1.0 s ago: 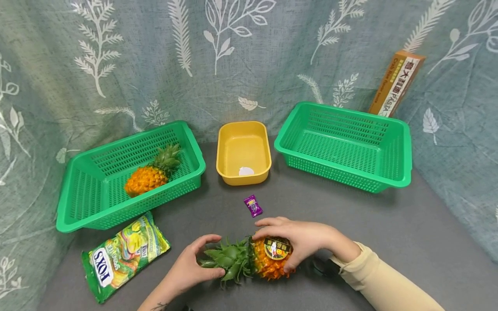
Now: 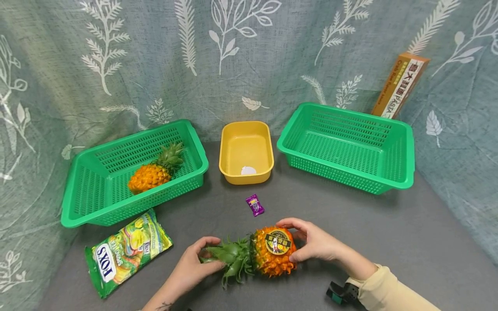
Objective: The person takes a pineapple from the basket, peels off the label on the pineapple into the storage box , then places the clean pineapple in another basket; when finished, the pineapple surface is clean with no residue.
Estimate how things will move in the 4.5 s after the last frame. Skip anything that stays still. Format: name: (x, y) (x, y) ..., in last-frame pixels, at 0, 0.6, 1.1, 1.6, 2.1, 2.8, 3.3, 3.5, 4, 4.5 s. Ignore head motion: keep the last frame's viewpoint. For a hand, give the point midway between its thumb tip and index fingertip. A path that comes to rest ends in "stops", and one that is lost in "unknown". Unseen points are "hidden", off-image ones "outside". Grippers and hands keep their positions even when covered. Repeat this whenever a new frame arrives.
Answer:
small orange pineapple: (263, 254) (262, 241) (260, 233) stops
round black-and-yellow label with white back: (278, 242) (278, 242) (278, 242) (278, 242) (271, 214) (273, 213) (280, 215) (278, 218) (262, 156) (248, 148)
left hand: (216, 247) (216, 238) (215, 229) stops
right hand: (272, 238) (271, 229) (269, 220) (268, 218) (262, 210) (262, 210) (270, 217) (273, 217) (256, 161) (242, 152)

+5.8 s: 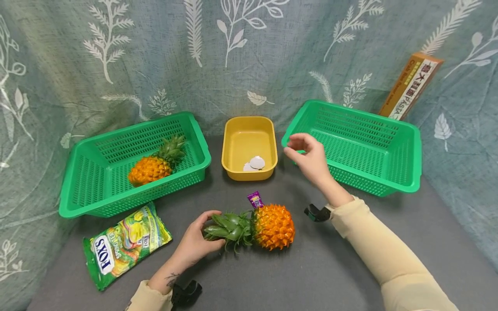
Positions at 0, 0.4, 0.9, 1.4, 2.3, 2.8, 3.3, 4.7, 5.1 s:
small orange pineapple: (263, 227) (263, 227) (263, 228) (263, 227) (263, 226) (260, 227) (239, 236) (243, 227) (230, 229)
left hand: (216, 225) (216, 225) (216, 225) (214, 222) (281, 226) (276, 226) (246, 249) (240, 232) (221, 237)
right hand: (275, 145) (307, 170) (330, 169) (335, 169) (335, 168) (335, 170) (333, 171) (336, 170) (337, 170)

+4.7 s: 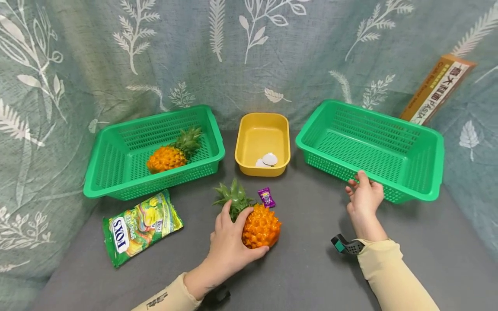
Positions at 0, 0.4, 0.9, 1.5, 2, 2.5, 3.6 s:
small orange pineapple: (254, 220) (241, 221) (232, 219) (232, 218) (231, 218) (229, 218) (164, 150)
left hand: (251, 225) (233, 228) (221, 228) (222, 222) (221, 222) (220, 222) (154, 156)

